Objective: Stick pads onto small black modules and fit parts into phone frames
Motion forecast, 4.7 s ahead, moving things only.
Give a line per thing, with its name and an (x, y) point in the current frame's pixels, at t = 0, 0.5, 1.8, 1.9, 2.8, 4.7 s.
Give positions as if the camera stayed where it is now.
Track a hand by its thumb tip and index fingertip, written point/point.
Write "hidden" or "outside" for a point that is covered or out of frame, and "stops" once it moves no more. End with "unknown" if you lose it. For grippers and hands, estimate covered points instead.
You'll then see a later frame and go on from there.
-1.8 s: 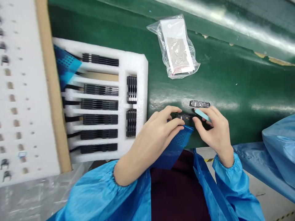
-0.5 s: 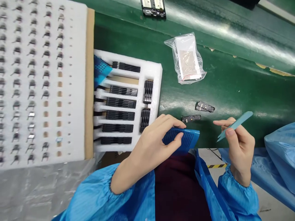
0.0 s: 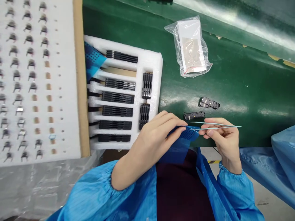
light blue tweezers: (216, 126) (214, 133) (213, 135) (213, 135) (226, 121) hidden
small black module: (194, 115) (194, 115) (194, 115) (194, 115) (194, 114) (194, 124)
right hand: (204, 129)/(204, 121) (198, 134)/(200, 127) (197, 134)/(198, 129) (197, 134)/(199, 129) (211, 118)/(212, 116) unknown

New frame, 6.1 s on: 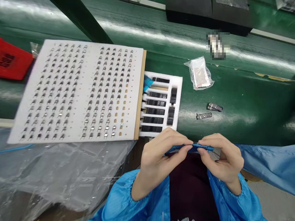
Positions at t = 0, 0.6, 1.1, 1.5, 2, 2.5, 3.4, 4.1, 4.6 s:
blue film sheet of adhesive pads: (189, 148) (198, 148) (198, 145) (199, 144) (207, 142) (203, 134) stops
small black module: (204, 115) (204, 115) (204, 115) (204, 115) (204, 115) (199, 112) stops
left hand: (189, 144)/(194, 147) (193, 147)/(197, 151) (194, 144)/(199, 148) (194, 143)/(199, 147) (201, 138)/(204, 142) (201, 127)/(201, 133) (197, 129)/(197, 138) (195, 128)/(197, 135) (195, 128)/(197, 137)
right hand: (199, 148)/(198, 145) (202, 147)/(200, 152) (202, 144)/(199, 149) (202, 142)/(200, 147) (219, 125)/(219, 128) (211, 115)/(210, 118) stops

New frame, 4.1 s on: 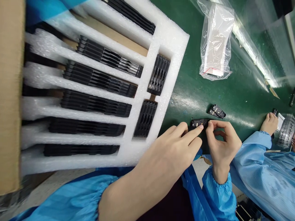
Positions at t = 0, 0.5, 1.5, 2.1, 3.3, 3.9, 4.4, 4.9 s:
blue film sheet of adhesive pads: (198, 153) (197, 154) (199, 153) (196, 148) (207, 153) (218, 160) (209, 156) (201, 151)
small black module: (200, 123) (200, 123) (203, 123) (202, 123) (212, 134) (214, 142) (217, 129) (215, 112)
small black module: hidden hidden hidden hidden hidden hidden (201, 140) (199, 133)
left hand: (186, 142)/(188, 151) (187, 142)/(187, 156) (191, 146)/(193, 149) (194, 134)/(195, 134) (203, 140)/(206, 145) (213, 159)/(219, 160) (204, 148)/(211, 152) (199, 139)/(204, 142)
right hand: (212, 124)/(209, 126) (212, 123)/(209, 126) (211, 127)/(217, 126) (207, 125)/(213, 121) (217, 133)/(222, 129) (218, 134)/(222, 130) (228, 126)/(233, 126) (227, 115)/(233, 113)

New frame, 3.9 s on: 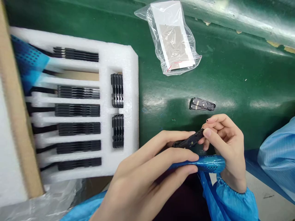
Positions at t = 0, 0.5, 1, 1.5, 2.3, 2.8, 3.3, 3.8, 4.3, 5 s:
blue film sheet of adhesive pads: (198, 163) (190, 158) (182, 154) (185, 155) (180, 158) (178, 160) (183, 155) (191, 148) (189, 145) (171, 103)
small black module: (190, 141) (202, 123) (203, 104) stops
small black module: hidden (178, 141) (178, 133) (181, 136) (184, 127) (175, 121) (173, 120) (172, 119) (171, 112) hidden
left hand: (190, 162)/(199, 163) (183, 150)/(191, 153) (179, 141)/(185, 143) (180, 146)/(187, 149) (179, 140)/(186, 141) (176, 140)/(182, 141) (175, 142)/(179, 143) (170, 139)/(176, 145) (173, 137)/(178, 139) (165, 63)/(166, 60)
right hand: (201, 129)/(207, 124) (215, 117)/(225, 116) (216, 104)/(226, 99) (208, 126)/(211, 123) (199, 130)/(199, 133) (199, 123)/(200, 127) (190, 119)/(189, 123) (188, 117)/(187, 122) (205, 114)/(199, 113) (214, 124)/(220, 106)

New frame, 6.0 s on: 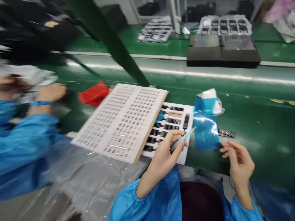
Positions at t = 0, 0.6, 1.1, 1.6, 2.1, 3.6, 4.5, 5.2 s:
light blue tweezers: (183, 138) (212, 149) (212, 149) (212, 149) (212, 150) (230, 159) (252, 152) (247, 159)
left hand: (180, 139)/(183, 135) (208, 150)/(213, 148) (207, 149)/(212, 148) (207, 150)/(212, 149) (207, 150)/(212, 148) (229, 154)/(229, 157) (227, 147)/(233, 148) (233, 155)/(234, 155)
right hand: (229, 147)/(227, 142) (225, 150)/(224, 150) (224, 150)/(224, 151) (224, 150)/(224, 151) (224, 150)/(223, 151) (238, 169)/(235, 168) (255, 151)/(248, 152) (242, 158)/(241, 156)

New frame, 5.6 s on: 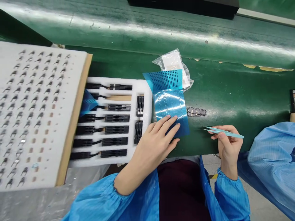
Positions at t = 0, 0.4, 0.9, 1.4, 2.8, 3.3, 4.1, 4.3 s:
light blue tweezers: (224, 132) (226, 133) (226, 132) (216, 134) (203, 144) (203, 143) (203, 143) (206, 143)
blue film sheet of adhesive pads: (169, 101) (168, 98) (166, 84) (166, 93) (163, 95) stops
small black module: hidden hidden (175, 120) (177, 136) (174, 141) stops
left hand: (176, 136)/(180, 126) (165, 127)/(173, 122) (165, 120)/(175, 118) (177, 137)/(173, 137) (177, 143)/(179, 145) (176, 143)/(179, 145) (176, 143)/(179, 142) (175, 144)/(177, 140)
right hand: (217, 131)/(217, 129) (218, 131)/(218, 129) (218, 132)/(219, 129) (206, 134)/(208, 132) (195, 146)/(199, 144) (194, 145)/(198, 144) (195, 145)/(198, 144) (196, 144)/(199, 142)

